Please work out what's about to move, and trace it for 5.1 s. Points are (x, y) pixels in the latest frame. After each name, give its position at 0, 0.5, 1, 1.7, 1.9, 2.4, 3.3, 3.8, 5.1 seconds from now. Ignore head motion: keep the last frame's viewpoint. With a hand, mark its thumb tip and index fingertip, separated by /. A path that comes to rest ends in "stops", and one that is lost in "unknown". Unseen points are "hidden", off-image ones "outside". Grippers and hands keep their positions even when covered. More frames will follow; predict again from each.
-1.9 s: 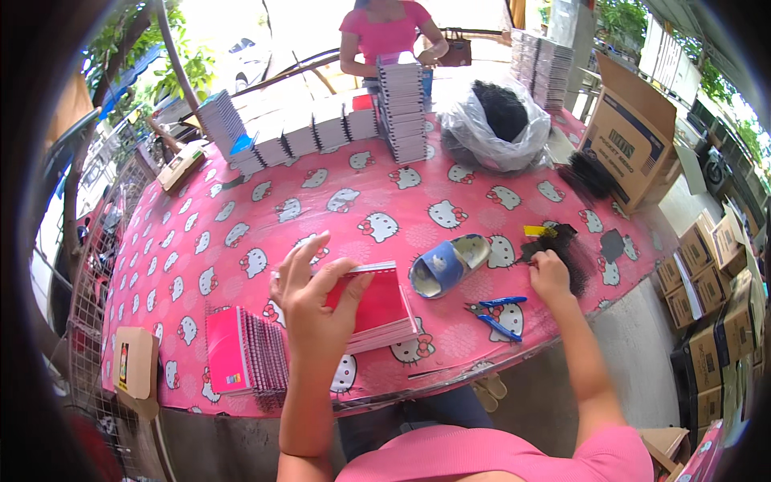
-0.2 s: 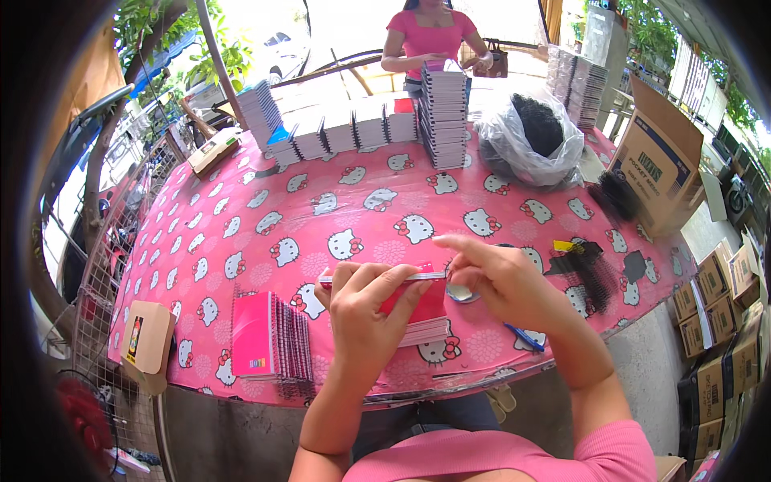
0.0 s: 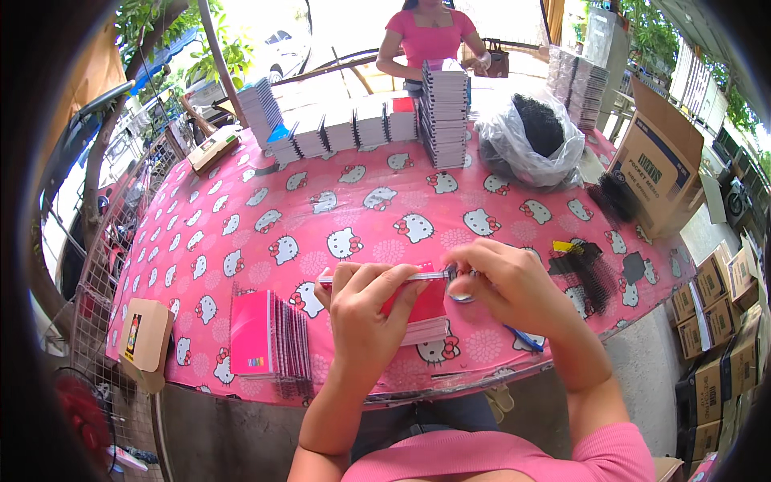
blue slipper: (460, 283) (460, 283) (460, 283) (525, 213) (524, 210) (393, 230) (484, 265) stops
blue-handled pliers: (522, 335) (522, 335) (522, 335) (522, 335) (522, 335) (522, 335) (518, 322) (443, 350) (520, 324)
pink notebook: (388, 287) (390, 288) (389, 294) (403, 288) (403, 287) (403, 282) (393, 281) (401, 291) (252, 334)
pink notebook: hidden hidden hidden hidden hidden (355, 296) (355, 296) (355, 296) (403, 298)
black spiral coil: (488, 276) (482, 278) (486, 276) (491, 273) (482, 270) (419, 262) (428, 272) (430, 296) (274, 336)
left hand: (421, 286)/(411, 269) (418, 287)/(409, 268) (420, 294)/(409, 279) (426, 283)/(398, 247) (428, 282)/(392, 240) (361, 279)/(340, 255) (412, 326)/(409, 321) (416, 327)/(411, 323) (372, 301)/(346, 262)
right hand: (453, 285)/(456, 261) (425, 288)/(439, 264) (442, 276)/(447, 263) (473, 228)/(467, 197) (474, 236)/(455, 204) (437, 239)/(409, 207) (512, 338)/(519, 308) (455, 364)/(444, 342) (416, 288)/(428, 260)

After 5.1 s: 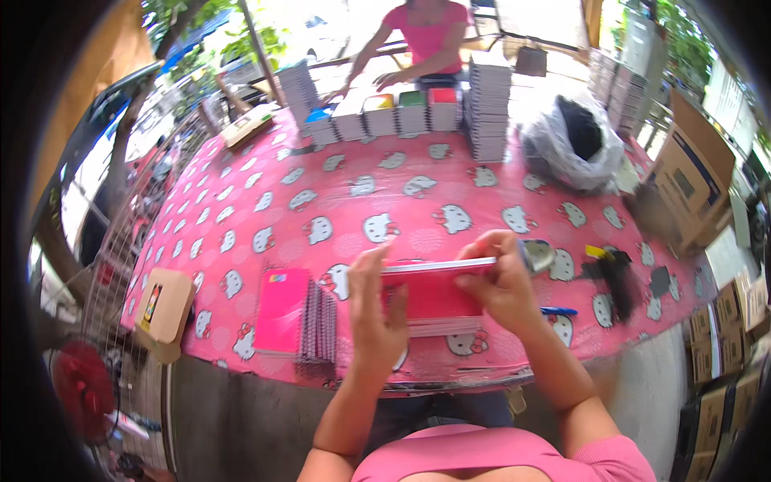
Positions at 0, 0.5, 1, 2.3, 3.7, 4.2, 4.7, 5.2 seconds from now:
blue slipper: (530, 257) (530, 257) (530, 257) (530, 257) (454, 225) (451, 215) (496, 266) (496, 266)
blue-handled pliers: (552, 312) (552, 312) (552, 312) (552, 312) (552, 312) (552, 312) (536, 323) (472, 342)
pink notebook: (436, 287) (430, 282) (431, 278) (429, 270) (448, 268) (446, 269) (424, 276) (423, 282)
black spiral coil: hidden hidden (570, 253) (499, 253) (482, 258) (459, 250) (456, 269) (455, 278)
left hand: (405, 288)/(384, 246) (443, 272)/(433, 261) (446, 266)/(439, 252) (451, 271)/(450, 253) (426, 255)/(401, 232) (402, 275)/(390, 249) (439, 317)/(443, 307) (442, 315)/(431, 316)
right hand: (449, 278)/(464, 251) (512, 269)/(525, 245) (543, 255)/(533, 234) (469, 268)/(481, 247) (506, 234)/(489, 201) (494, 215)/(487, 195) (535, 332)/(545, 302) (477, 355)/(484, 311)

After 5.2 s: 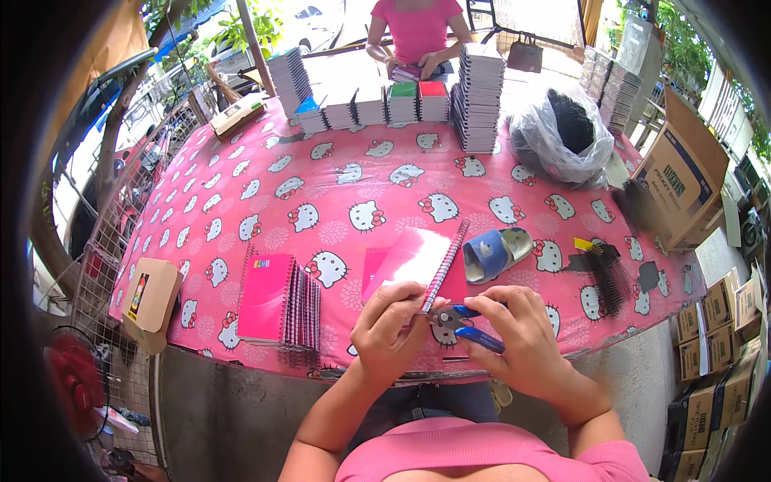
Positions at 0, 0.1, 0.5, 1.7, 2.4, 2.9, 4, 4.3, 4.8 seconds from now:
blue-handled pliers: (466, 324) (471, 319) (465, 330) (528, 323) stops
pink notebook: (413, 268) (415, 267) (413, 266) (262, 297) stops
pink notebook: (375, 266) (375, 266) (375, 266) (425, 274) (429, 261) (426, 260) (430, 264) (425, 263) (420, 271)
black spiral coil: (446, 264) (447, 264) (430, 260) (240, 291) stops
black spiral coil: hidden hidden hidden hidden hidden (570, 248) (488, 256) (474, 253) (464, 261)
left hand: (432, 302)/(421, 302) (430, 302)/(425, 300) (384, 302)/(376, 309) (362, 279)/(319, 237) (450, 254)/(445, 240) (446, 256)/(439, 244) (454, 266)/(443, 252) stops
right hand: (467, 344)/(475, 298) (469, 341)/(478, 297) (486, 337)/(479, 318) (467, 255)/(479, 242) (578, 260)/(590, 250) (545, 255)/(541, 234) (475, 266)/(483, 248) (472, 263)/(480, 249) (483, 253)/(484, 239)

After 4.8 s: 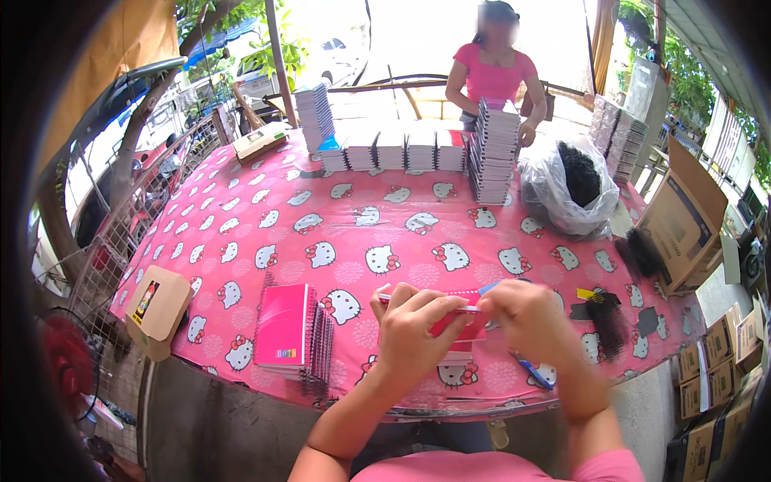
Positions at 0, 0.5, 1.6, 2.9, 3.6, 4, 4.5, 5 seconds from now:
blue slipper: (492, 292) (516, 264) (456, 254) (511, 300) stops
blue-handled pliers: (532, 370) (532, 370) (532, 370) (491, 373) (536, 365) stops
pink notebook: (443, 316) (455, 314) (446, 314) (460, 317) (413, 330) (284, 321) stops
black spiral coil: (479, 308) (520, 309) (449, 297) (484, 315) (439, 324) (318, 320) (316, 329) (312, 333)
left hand: (468, 316)/(461, 304) (469, 312)/(452, 295) (405, 305)/(396, 283) (460, 356)/(460, 347) (406, 355)/(412, 345) (215, 364)/(225, 324) (234, 358)/(263, 337) (251, 360)/(250, 333)
right hand: (497, 302)/(499, 289) (517, 282)/(525, 255) (486, 267)/(478, 240) (483, 393)/(499, 358) (488, 370)/(502, 334) (299, 292)/(300, 264) (304, 277)/(306, 280) (314, 259)/(302, 282)

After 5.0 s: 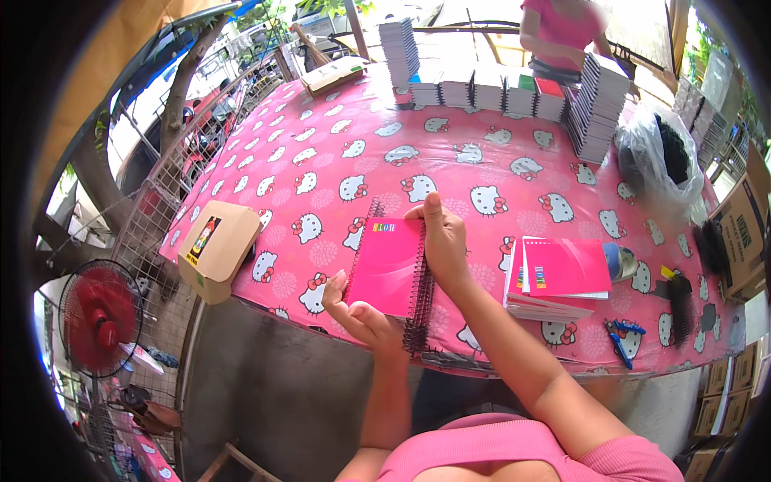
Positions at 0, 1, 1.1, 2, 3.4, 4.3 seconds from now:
pink notebook: (387, 266) (404, 262) stops
pink notebook: (565, 268) (548, 275) (555, 273) (568, 263) (566, 268) (563, 269)
black spiral coil: hidden hidden hidden (679, 279) (640, 278) (635, 278)
left hand: (349, 309)/(341, 275) (557, 269)/(563, 215) (564, 266)/(571, 216) (587, 258)/(586, 243) (597, 270)/(590, 256) (591, 274)/(589, 256)
right hand: (433, 192)/(407, 218) (570, 275)/(591, 259) (571, 275)/(591, 258) (664, 278)/(669, 260) (629, 271)/(625, 262) (630, 254)/(630, 245)

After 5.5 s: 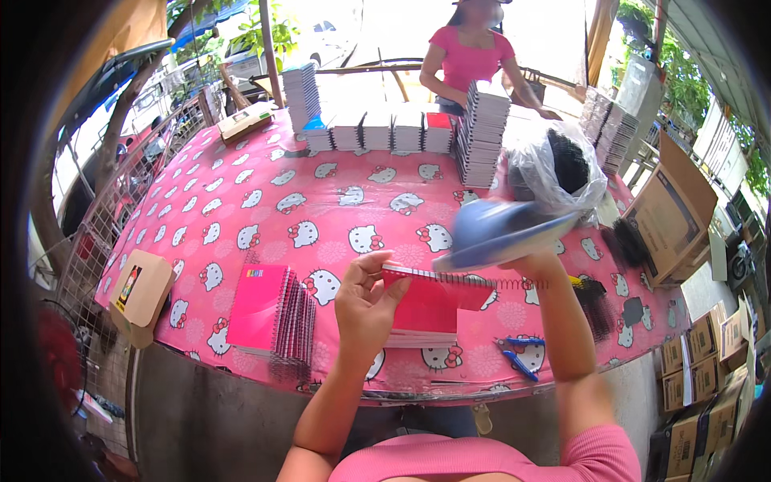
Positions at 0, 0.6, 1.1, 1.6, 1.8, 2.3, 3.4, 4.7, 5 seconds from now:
blue slipper: (506, 235) (482, 274) (486, 274) (486, 274) (486, 274) (486, 274) (486, 274) (486, 274) hidden
blue-handled pliers: (518, 351) (518, 351) (514, 347) (466, 347) (465, 345) (500, 327) (542, 328) hidden hidden
pink notebook: (438, 289) (447, 279) (426, 288) (418, 293) (420, 292) (361, 281) (256, 306) stops
pink notebook: hidden (382, 290) (382, 290) (382, 290) (382, 290) (382, 290) (407, 304) (406, 305) (393, 315)
black spiral coil: (470, 280) (461, 274) (450, 285) (442, 301) (445, 301) (346, 257) (278, 310) stops
left hand: (408, 278)/(395, 257) (419, 289)/(411, 273) (434, 326)/(427, 315) (432, 330)/(429, 317) (429, 330)/(431, 317) (316, 310)/(301, 325) (351, 292)/(331, 268) (390, 298)/(367, 259) (413, 300)/(399, 254)
right hand: (482, 250)/(466, 218) (509, 294)/(509, 273) (505, 362)/(517, 335) (461, 372)/(464, 336) (462, 363)/(470, 331) (495, 342)/(499, 318) (444, 293)/(447, 278) (466, 299)/(475, 281) (460, 302)/(476, 280)

